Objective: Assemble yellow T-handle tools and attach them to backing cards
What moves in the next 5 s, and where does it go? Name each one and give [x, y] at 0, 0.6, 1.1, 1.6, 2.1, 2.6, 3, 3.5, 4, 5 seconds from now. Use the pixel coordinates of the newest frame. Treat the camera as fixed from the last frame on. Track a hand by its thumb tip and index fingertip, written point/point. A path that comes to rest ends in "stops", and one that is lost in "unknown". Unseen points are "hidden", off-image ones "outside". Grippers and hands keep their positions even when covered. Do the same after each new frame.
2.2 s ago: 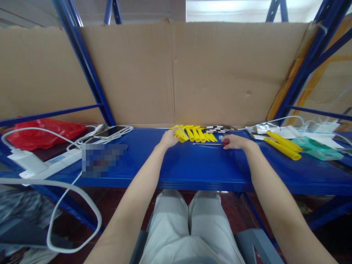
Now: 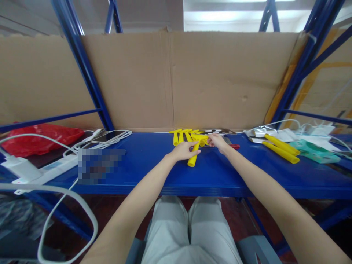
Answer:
black and white backing card: hidden hidden hidden hidden hidden [227, 130] [225, 117] [190, 129] stops
left hand: [200, 152]/[198, 142] [200, 152]/[198, 143] [201, 151]/[197, 143] [198, 149]/[195, 141] [195, 149]/[196, 142] [194, 148]/[195, 142] [193, 143]/[194, 135] [188, 138]/[187, 125] [184, 131]/[187, 131] [177, 131]/[179, 129]
right hand: [208, 137]/[207, 138] [200, 134]/[200, 137] [201, 136]/[199, 138] [217, 129]/[215, 126] [228, 136]/[227, 130] [228, 133]/[226, 126] [225, 124]/[226, 111] [192, 133]/[188, 121] [188, 142]/[178, 128] [197, 125]/[199, 130]

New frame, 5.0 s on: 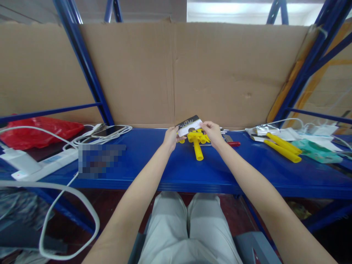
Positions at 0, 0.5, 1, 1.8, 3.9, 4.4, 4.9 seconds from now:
yellow T-handle scraper with blade: [197, 147] [197, 147] [197, 147] [190, 140] [188, 135] [192, 136] [193, 137]
black and white backing card: [189, 126] [203, 117] [204, 116] [201, 118] [186, 128] stops
left hand: [178, 127]/[179, 125] [189, 137]/[189, 144] [196, 135]/[192, 144] [191, 132]/[192, 134] [178, 126]/[179, 128] [181, 126]/[183, 128] [177, 122]/[182, 123]
right hand: [198, 122]/[201, 127] [211, 116]/[215, 122] [212, 116]/[216, 121] [209, 118]/[214, 122] [194, 126]/[199, 130] stops

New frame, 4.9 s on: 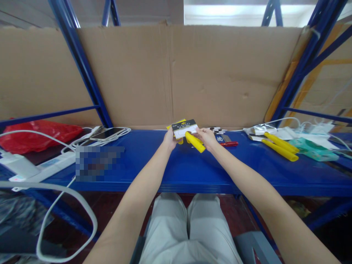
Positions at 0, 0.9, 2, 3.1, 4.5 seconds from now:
yellow T-handle scraper with blade: [191, 138] [196, 144] [193, 147] [197, 151] [266, 147]
black and white backing card: [185, 128] [190, 124] [184, 129] [187, 130] [257, 132]
left hand: [175, 123]/[180, 125] [183, 125]/[182, 123] [179, 131]/[171, 125] [182, 132]/[178, 128] [183, 133]/[177, 128]

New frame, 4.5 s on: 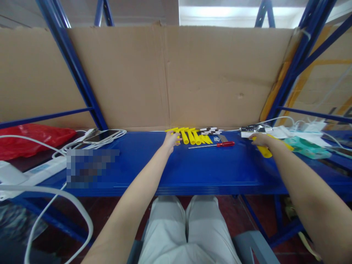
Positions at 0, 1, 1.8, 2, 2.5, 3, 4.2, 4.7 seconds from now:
red-handled screwdriver: [216, 145] [216, 145] [216, 145] [216, 145] [216, 145] [216, 145] [217, 146] [226, 146]
yellow T-handle scraper body: [171, 132] [171, 132] [169, 135] [169, 136] [165, 124] [166, 123] [173, 144] [174, 145]
left hand: [180, 134]/[174, 130] [177, 135]/[175, 130] [172, 141]/[167, 132] [171, 142]/[167, 135] [167, 130]/[167, 127] [170, 125]/[168, 126] [182, 141]/[181, 136] [187, 142]/[184, 139]
right hand: [253, 142]/[248, 139] [254, 139]/[252, 137] [221, 131]/[217, 130] [226, 132]/[222, 130] [225, 131]/[221, 129] [224, 132]/[220, 130] [219, 144]/[218, 146] [229, 143]/[228, 145]

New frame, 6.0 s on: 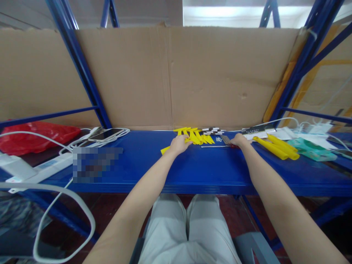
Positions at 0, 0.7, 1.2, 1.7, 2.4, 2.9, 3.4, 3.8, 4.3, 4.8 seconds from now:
metal scraper blade: [227, 140] [226, 139] [230, 132] [202, 133] [197, 140] stops
left hand: [191, 142]/[189, 138] [191, 142]/[189, 138] [191, 142]/[190, 138] [192, 143]/[190, 139] [192, 143]/[192, 138] [192, 143]/[192, 137] [192, 144]/[191, 137] [193, 144]/[192, 137] [193, 144]/[193, 137] [193, 145]/[198, 139]
right hand: [227, 143]/[232, 140] [227, 140]/[230, 140] [229, 134]/[231, 131] [206, 135]/[206, 132] [201, 141]/[202, 144] stops

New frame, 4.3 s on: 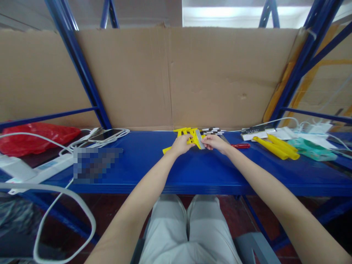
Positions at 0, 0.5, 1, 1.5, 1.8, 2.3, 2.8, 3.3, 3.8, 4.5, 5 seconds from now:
metal scraper blade: [200, 139] [200, 140] [207, 144] [207, 144] [204, 141] [199, 137] [200, 137] [203, 141] [205, 140] [202, 141] [199, 141]
left hand: [193, 145]/[193, 137] [193, 145]/[198, 139] [199, 147]/[204, 141] [200, 146]/[206, 142] [196, 144]/[201, 139] [193, 142]/[198, 137] [193, 142]/[198, 138] [196, 145]/[201, 140] [197, 145]/[200, 137] [196, 145]/[199, 138] [193, 146]/[195, 138]
right hand: [200, 141]/[204, 144] [200, 142]/[204, 144] [201, 137]/[204, 141] [202, 136]/[207, 139] [200, 137]/[203, 140] [200, 142]/[202, 142] [199, 140]/[202, 142] [200, 141]/[201, 141] [200, 140]/[201, 140] [209, 134]/[209, 135] [213, 140]/[213, 143]

